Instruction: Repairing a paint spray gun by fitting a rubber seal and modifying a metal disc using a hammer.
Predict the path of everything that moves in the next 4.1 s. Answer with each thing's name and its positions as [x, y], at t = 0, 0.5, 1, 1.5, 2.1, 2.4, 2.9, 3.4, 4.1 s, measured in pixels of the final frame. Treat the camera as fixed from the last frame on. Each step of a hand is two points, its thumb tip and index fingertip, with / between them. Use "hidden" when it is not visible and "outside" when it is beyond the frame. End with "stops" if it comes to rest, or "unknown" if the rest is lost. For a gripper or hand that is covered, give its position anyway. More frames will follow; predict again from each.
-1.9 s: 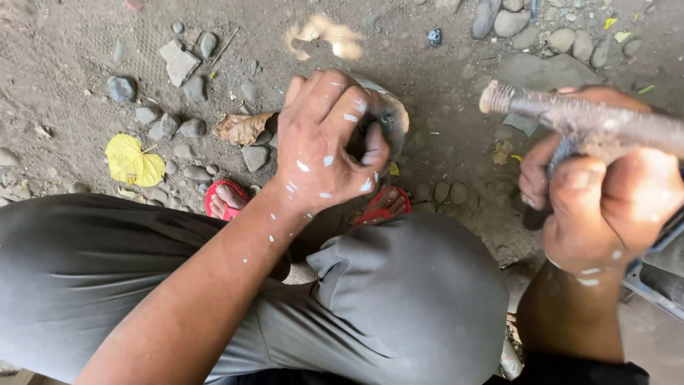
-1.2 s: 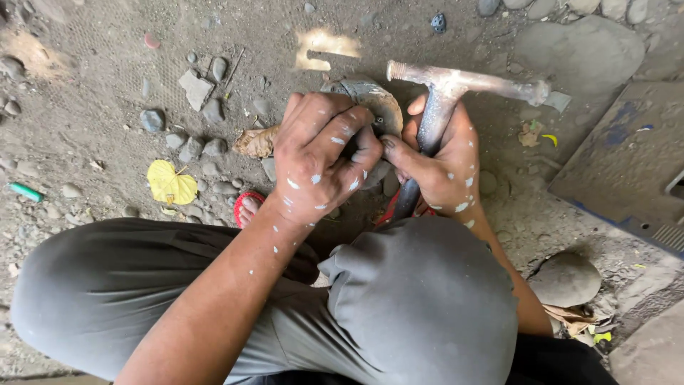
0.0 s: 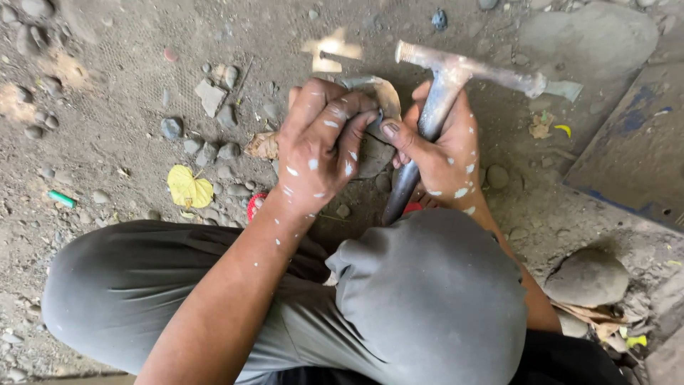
metal T-shaped hammer: [440, 98] [434, 90] [435, 95] [432, 95] [433, 93] [435, 95] [510, 114] [489, 129] [501, 155]
small metal nail punch: [379, 112] [371, 107] [362, 101] [363, 102] [310, 98] [326, 79] hidden hidden hidden
left hand: [366, 113]/[365, 101] [366, 107]/[363, 88] [348, 99]/[340, 100] [350, 102]/[355, 92] [294, 96]/[297, 87] [309, 85]/[316, 74] [342, 96]/[349, 83] [334, 71]/[340, 70] [345, 93]/[339, 93]
right hand: [391, 123]/[419, 91] [384, 125]/[415, 88] [383, 125]/[417, 88] [381, 126]/[417, 88] [383, 127]/[414, 86] [384, 125]/[415, 84] [477, 123]/[489, 118] [482, 140]/[501, 133] [377, 134]/[378, 92]

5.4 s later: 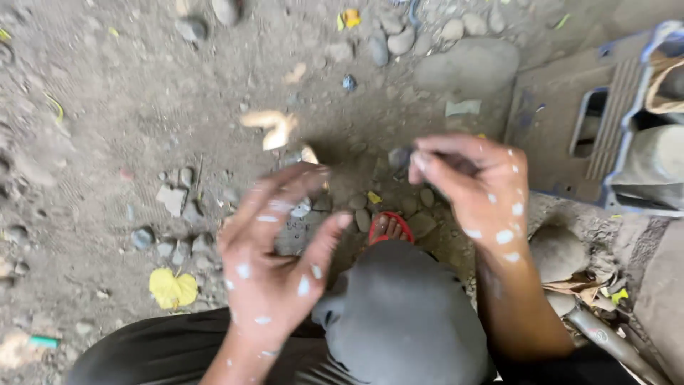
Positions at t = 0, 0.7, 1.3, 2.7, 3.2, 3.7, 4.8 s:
black rubber seal: [402, 158] [226, 125] [323, 177] [289, 351] [264, 383] outside [307, 325]
paint spray gun with cup: hidden outside outside [201, 89] [175, 59] [157, 44] [138, 20]
left hand: [345, 216]/[322, 173] [232, 166]/[244, 183] [313, 218]/[296, 203] outside outside outside outside
right hand: [424, 161]/[424, 144] outside outside [263, 346]/[239, 172] outside/[237, 170] outside/[235, 162] outside/[229, 169]

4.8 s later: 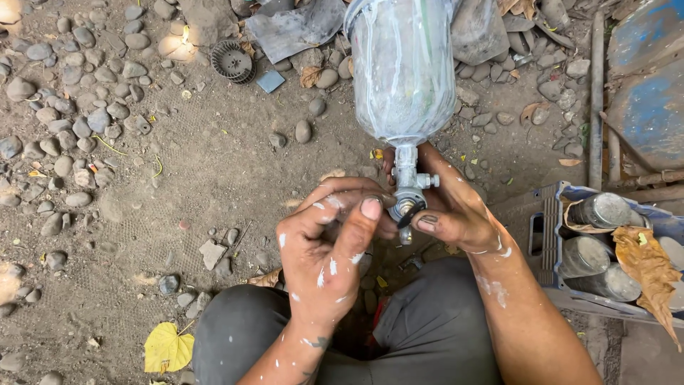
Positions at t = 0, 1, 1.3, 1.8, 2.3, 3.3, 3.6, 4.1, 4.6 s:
black rubber seal: [409, 214] [408, 199] [407, 201] [412, 205] [413, 207] [408, 201] [419, 196] [430, 209] [431, 205]
paint spray gun with cup: [404, 96] [423, 91] [428, 95] [429, 98] [429, 101] [406, 100] [413, 96] [412, 96] [401, 99]
left hand: [378, 209]/[386, 207] [401, 213]/[401, 208] [397, 218]/[398, 214] [402, 219]/[401, 220] [407, 215]/[401, 210] [410, 211]/[393, 214] [415, 212]/[415, 207] [435, 227]/[427, 216] [434, 215]/[404, 205]
right hand: [422, 224]/[393, 146] [452, 164]/[401, 132] [440, 165]/[403, 136] [441, 169]/[402, 142] [441, 166]/[401, 144] [425, 161]/[384, 149] [431, 161]/[393, 152] [435, 172]/[398, 149] [430, 171]/[391, 150]

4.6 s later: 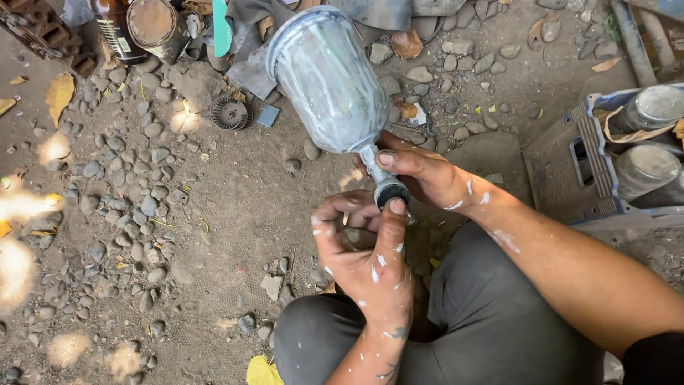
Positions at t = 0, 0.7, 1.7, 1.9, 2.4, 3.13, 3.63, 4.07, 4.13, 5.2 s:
black rubber seal: [392, 197] [395, 199] [408, 204] [408, 207] [403, 213] [413, 199] [411, 190] [417, 192] [416, 194] [350, 212]
paint spray gun with cup: [337, 102] [346, 95] [367, 95] [364, 97] [365, 97] [357, 100] [356, 94] [378, 84] [380, 86] [593, 116]
left hand: [399, 206]/[366, 207] [398, 208]/[375, 186] [414, 213]/[383, 203] [408, 215]/[382, 200] [406, 223]/[382, 203] [420, 208]/[390, 191] [417, 198]/[390, 181] [420, 200]/[381, 170] [419, 201]/[381, 171] [346, 225]/[338, 215]
right hand: [389, 160]/[354, 149] [393, 159]/[363, 128] [409, 163]/[378, 119] [410, 166]/[382, 117] [407, 171]/[384, 114] [410, 162]/[372, 140] [407, 153]/[372, 128] [417, 151]/[380, 128] [418, 151]/[381, 128] [580, 135]/[612, 126]

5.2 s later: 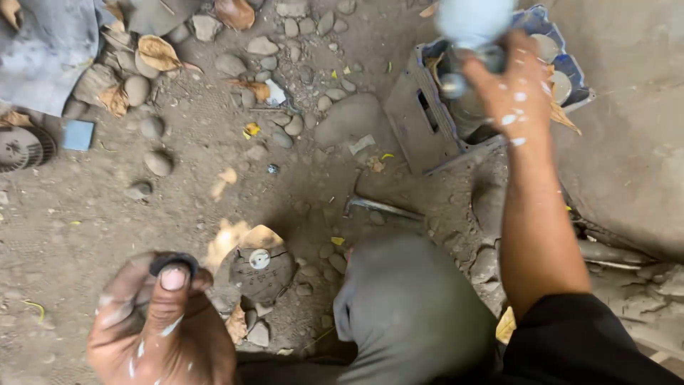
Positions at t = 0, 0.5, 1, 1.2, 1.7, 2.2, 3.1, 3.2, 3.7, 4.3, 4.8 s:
black rubber seal: [174, 264] [225, 269] [244, 256] [231, 262] [235, 268] stops
silver metal disc: [260, 259] [260, 259] [260, 259] [260, 259] [260, 259] [260, 259] [260, 259] [260, 259] [253, 251] [244, 242] [243, 241]
small metal nail punch: hidden hidden hidden hidden hidden [253, 202] [229, 254] [228, 253] [212, 254] [232, 269] [229, 275]
left hand: [173, 285]/[152, 279] [220, 269]/[218, 265] [242, 262]/[229, 257] [241, 270]/[221, 260] [219, 265]/[206, 253] [225, 267]/[207, 240] [231, 260]/[222, 253] [232, 262]/[223, 254] [222, 260]/[202, 249] [235, 281]/[224, 270] [231, 282]/[222, 276]

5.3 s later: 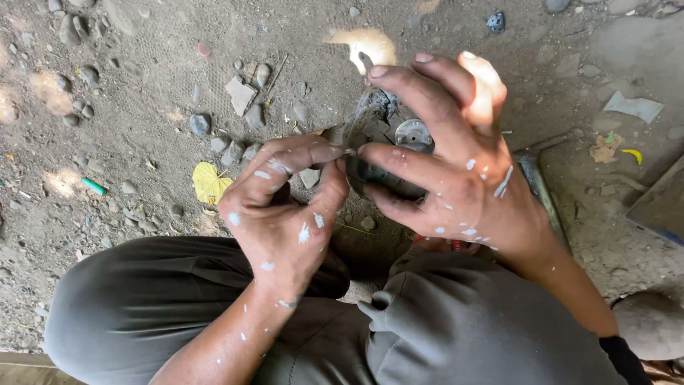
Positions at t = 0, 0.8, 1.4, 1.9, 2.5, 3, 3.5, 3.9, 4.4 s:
metal T-shaped hammer: [537, 180] [537, 180] [537, 180] [532, 175] [533, 177] [532, 178] [525, 174] [551, 167] [540, 171]
black rubber seal: [371, 171] [360, 195] [360, 195] [360, 195] [360, 195] [360, 195] [360, 195] [360, 195] hidden
small metal nail punch: [348, 152] [382, 171] hidden hidden [378, 179] stops
left hand: [336, 167]/[334, 152] [377, 191]/[367, 185] [382, 195]/[377, 177] [379, 196]/[381, 175] [374, 188]/[369, 178] [375, 185]/[350, 180] [376, 189]/[367, 180] [372, 188]/[360, 181] [377, 190]/[371, 180]
right hand: [372, 191]/[373, 154] [469, 179]/[502, 132] [561, 192]/[600, 164] [525, 203]/[560, 186] [529, 202]/[550, 184] [527, 203]/[551, 181] [521, 200]/[540, 185] [546, 190]/[546, 179] [531, 189]/[545, 174]

